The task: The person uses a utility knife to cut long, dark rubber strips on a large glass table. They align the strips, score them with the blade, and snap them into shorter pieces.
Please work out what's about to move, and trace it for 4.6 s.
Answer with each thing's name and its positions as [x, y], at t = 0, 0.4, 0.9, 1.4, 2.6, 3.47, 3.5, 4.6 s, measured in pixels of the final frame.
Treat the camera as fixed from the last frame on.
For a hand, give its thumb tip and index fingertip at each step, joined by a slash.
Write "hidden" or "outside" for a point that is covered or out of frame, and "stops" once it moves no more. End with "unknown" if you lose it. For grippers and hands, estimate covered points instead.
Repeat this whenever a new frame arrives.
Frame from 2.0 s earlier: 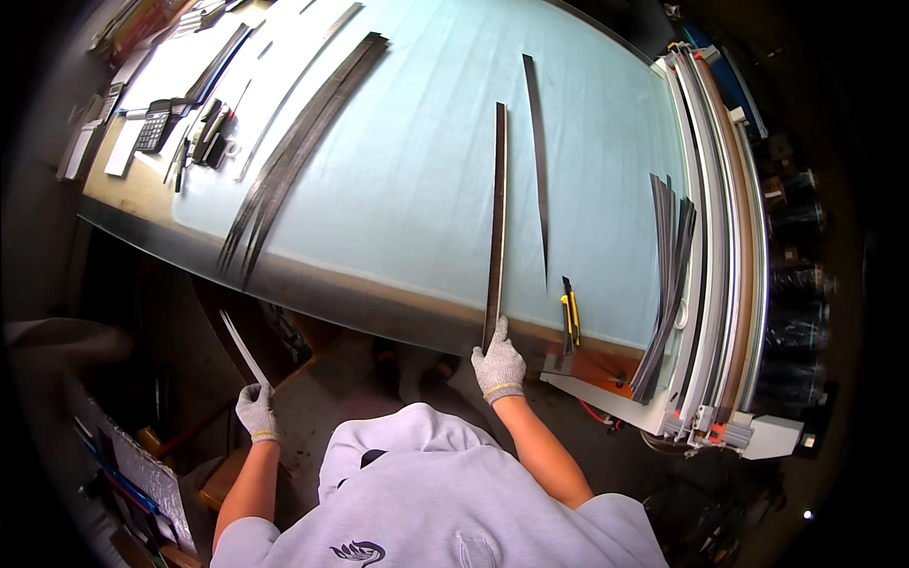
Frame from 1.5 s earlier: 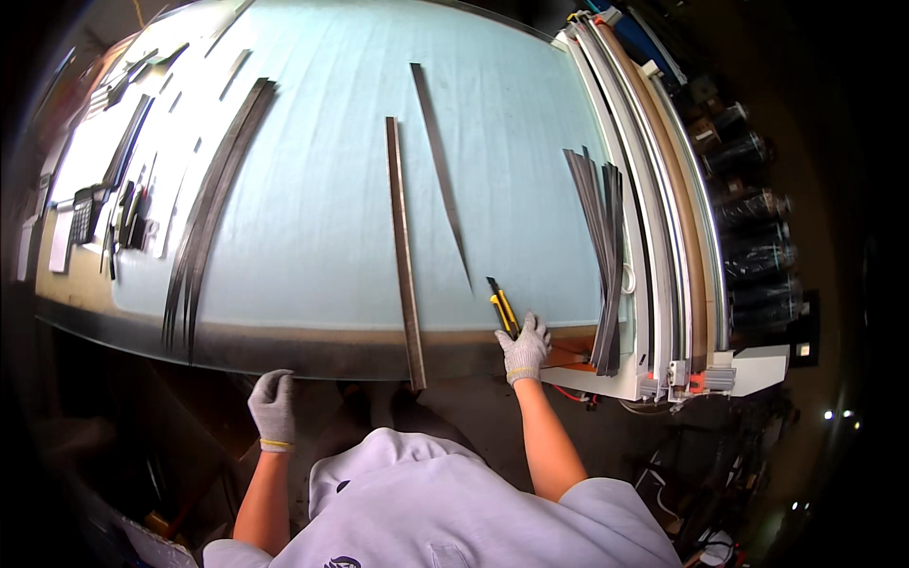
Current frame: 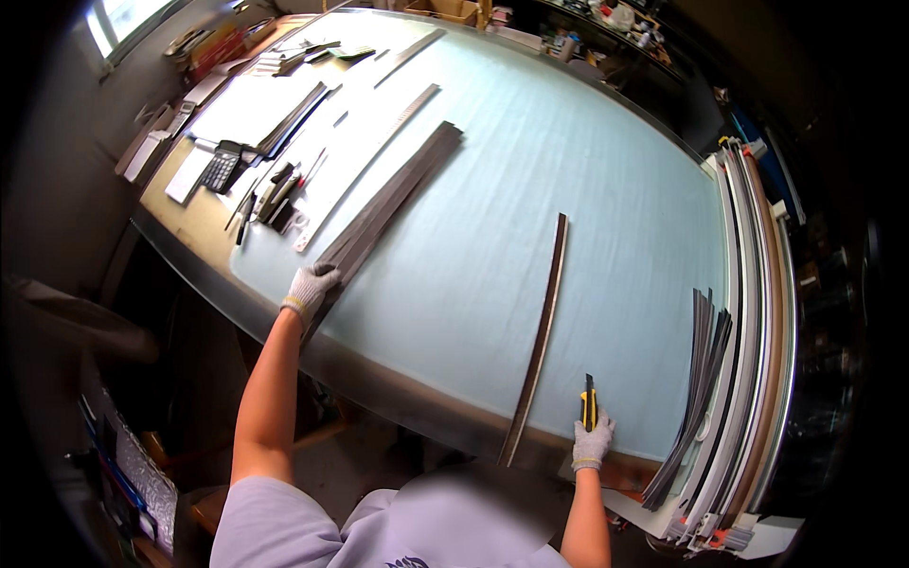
yellow and black utility knife: [588, 405] [528, 399] [453, 404] [374, 459] [445, 438] [624, 446] [628, 443] [645, 445]
small black blade case: [283, 216] [289, 209] [261, 294] [341, 438] [241, 329] [267, 263] stops
left hand: [337, 268]/[340, 270] [292, 214]/[285, 204] [258, 296]/[268, 293] [364, 417]/[376, 426] [246, 315]/[236, 329] [460, 394]/[471, 366] [462, 394]/[472, 366] [451, 376]/[458, 353]
right hand: [577, 426]/[600, 408] [526, 419]/[532, 413] [475, 420]/[473, 415] [410, 458]/[438, 447] [469, 446]/[475, 431] [591, 443]/[607, 445] [596, 441]/[612, 444] [648, 470]/[659, 469]

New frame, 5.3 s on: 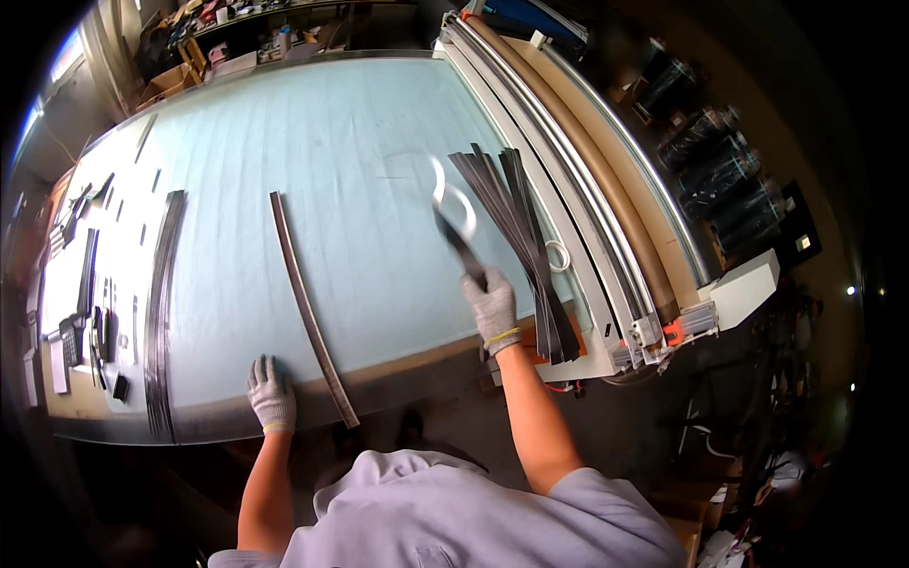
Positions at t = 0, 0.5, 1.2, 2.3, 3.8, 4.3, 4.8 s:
pair of long dark rubber strips: [454, 239] [411, 269] [379, 324] [147, 273] [370, 280] [343, 279] [260, 371]
left hand: [283, 379]/[269, 358] [287, 370]/[274, 355] [339, 259]/[361, 262] [162, 250]/[179, 249] [317, 102]/[397, 186] [290, 218]/[325, 205] [108, 338]/[119, 319]
right hand: [459, 282]/[469, 270] [427, 346]/[432, 349] [445, 439]/[453, 423] [478, 360]/[493, 340] [383, 364]/[394, 342] [388, 378]/[395, 368] [435, 381]/[437, 365]

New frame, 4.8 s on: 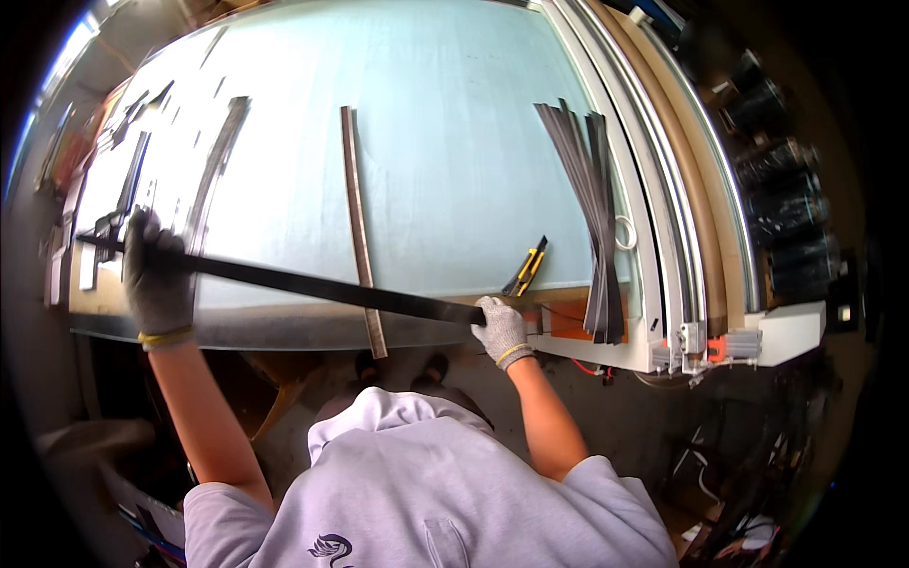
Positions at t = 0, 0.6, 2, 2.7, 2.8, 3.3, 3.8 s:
pair of long dark rubber strips: [291, 281] [327, 292] [513, 307] [279, 71] [279, 77] [355, 212] [401, 246]
left hand: [132, 233]/[148, 214] [480, 297]/[477, 293] [486, 306]/[497, 296] unknown
right hand: [472, 324]/[478, 308] [503, 279]/[507, 261] [566, 307]/[602, 290] [293, 195]/[356, 147] [311, 161]/[353, 143] [468, 333]/[483, 331] [452, 386]/[462, 383]

